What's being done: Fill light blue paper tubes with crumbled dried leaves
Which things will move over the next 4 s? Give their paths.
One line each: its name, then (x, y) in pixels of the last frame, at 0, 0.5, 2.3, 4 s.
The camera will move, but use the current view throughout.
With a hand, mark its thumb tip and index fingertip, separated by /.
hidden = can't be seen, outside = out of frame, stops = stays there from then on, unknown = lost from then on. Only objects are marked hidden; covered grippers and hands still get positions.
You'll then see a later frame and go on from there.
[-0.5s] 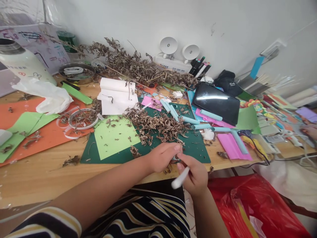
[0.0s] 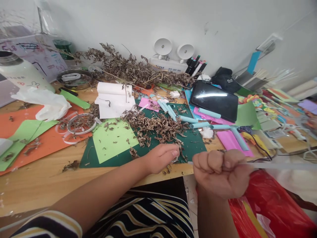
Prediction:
translucent white stick: (258, 165) (241, 157) hidden (238, 152)
left hand: (178, 150)/(174, 161) (175, 150)/(176, 160) (183, 171)/(175, 162) unknown
right hand: (250, 166)/(227, 171) (229, 163)/(203, 165) unknown

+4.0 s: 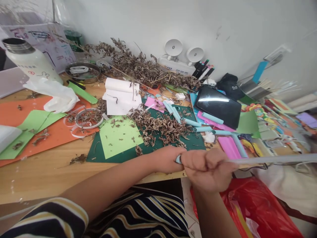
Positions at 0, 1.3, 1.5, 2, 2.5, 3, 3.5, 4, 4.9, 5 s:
translucent white stick: (253, 161) (287, 175) (270, 161) (263, 164) (247, 168) (264, 180) (231, 143) (220, 130) (236, 155) (236, 155)
light blue paper tube: hidden (178, 157) (180, 158) (181, 159) (180, 159) (183, 163) (183, 163) (178, 153) (183, 146) (184, 147)
right hand: (251, 171)/(220, 173) (258, 169)/(219, 170) (249, 169)/(218, 172) (239, 165)/(217, 170) (238, 177)/(215, 179) (260, 186)/(222, 181) unknown

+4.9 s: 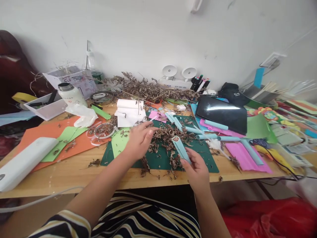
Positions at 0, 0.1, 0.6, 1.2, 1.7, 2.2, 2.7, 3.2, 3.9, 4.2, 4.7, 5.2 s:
light blue paper tube: (182, 151) (183, 151) (176, 154) (183, 166) (180, 174) (190, 168) (185, 168) (179, 177) (169, 170) (171, 178) (176, 185) (176, 191)
left hand: (152, 130)/(158, 130) (142, 127)/(144, 125) (167, 153)/(169, 134) (184, 170)/(188, 161) (177, 170)/(177, 163) (150, 133)/(148, 135) (165, 153)/(162, 147) (182, 180)/(188, 167) (168, 148)/(163, 151) (174, 155)/(168, 154) (181, 161)/(170, 150) (185, 168)/(173, 152)
right hand: (182, 159)/(184, 148) (182, 159)/(183, 149) (178, 163)/(177, 154) (182, 173)/(180, 163) (183, 183)/(178, 173) (194, 176)/(189, 171) (188, 178)/(185, 170) (185, 187)/(177, 177) (177, 205)/(182, 165) (171, 204)/(178, 160) (171, 211)/(178, 160) (169, 222)/(182, 170)

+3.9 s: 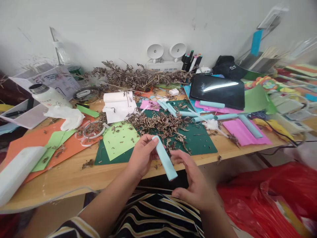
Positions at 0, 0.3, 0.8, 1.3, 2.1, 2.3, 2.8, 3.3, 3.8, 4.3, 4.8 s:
light blue paper tube: (165, 159) (168, 166) (173, 172) (173, 179) (171, 176) (172, 171) (168, 158) (167, 76) (164, 92) stops
light blue paper tube: (189, 114) (189, 114) (189, 114) (189, 114) (189, 114) (189, 114) (189, 114) (189, 114) (189, 114) (173, 91) (176, 114)
left hand: (159, 138)/(155, 141) (166, 144)/(161, 143) (173, 149)/(163, 139) (177, 156)/(166, 141) (175, 151)/(167, 142) (177, 147)/(170, 134) (168, 137)/(165, 124) (170, 84)/(170, 64) (185, 114)/(183, 112) (170, 93)/(177, 84) (170, 123)/(166, 111)
right hand: (173, 194)/(175, 152) (167, 193)/(170, 149) (169, 200)/(170, 148) (167, 210)/(175, 159) (168, 202)/(178, 153) (172, 196)/(191, 160) (177, 180)/(184, 165) (191, 179)/(189, 180) (181, 182)/(180, 176) unknown

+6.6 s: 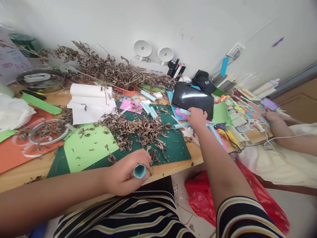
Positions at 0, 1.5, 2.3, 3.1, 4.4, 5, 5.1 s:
light blue paper tube: (140, 171) (135, 159) (139, 156) (140, 156) (138, 152) (105, 110) (107, 112)
light blue paper tube: (187, 112) (142, 159) (145, 155) (145, 159) (146, 151) (102, 106) (105, 107)
small clump of dried leaves: hidden (157, 151) (156, 154) (138, 154) (166, 156) (173, 151) (170, 152)
left hand: (146, 177)/(150, 172) (147, 167)/(145, 156) (148, 165)/(146, 156) (148, 166)/(146, 157) (147, 159)/(145, 151) (110, 110)/(102, 99) (118, 116)/(108, 99)
right hand: (189, 115)/(188, 111) (172, 159)/(174, 150) (162, 155)/(160, 152) (157, 157)/(155, 153) (172, 154)/(177, 150) (174, 149)/(177, 143) (170, 151)/(174, 145)

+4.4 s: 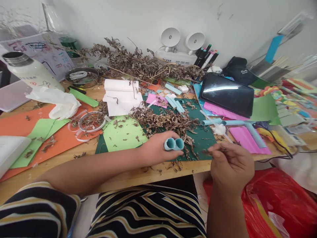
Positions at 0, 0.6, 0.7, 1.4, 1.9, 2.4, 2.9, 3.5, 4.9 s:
light blue paper tube: (170, 144) (134, 102) (137, 104) (127, 109) stops
light blue paper tube: (179, 144) (131, 98) (135, 99) (128, 104) stops
small clump of dried leaves: (218, 151) (216, 146) (212, 147) (198, 156) (214, 160) hidden hidden hidden hidden
pile of crumbled dried leaves: (165, 123) (165, 123) (165, 123) (165, 123) (165, 123) (165, 123) (165, 123) (165, 121) (170, 109)
left hand: (182, 152)/(179, 144) (141, 102)/(132, 91) (149, 107)/(139, 90) (185, 157)/(176, 157) (197, 152)/(182, 157) (201, 118)/(191, 124) (108, 77)/(101, 75) (164, 162)/(174, 145) (154, 161)/(151, 163)
right hand: (211, 149)/(219, 146) (209, 145)/(212, 139) (204, 147)/(208, 140) (179, 164)/(183, 147) (197, 156)/(195, 160) (209, 143)/(206, 134) (211, 139)/(210, 128) (172, 155)/(175, 131) (207, 144)/(209, 137)

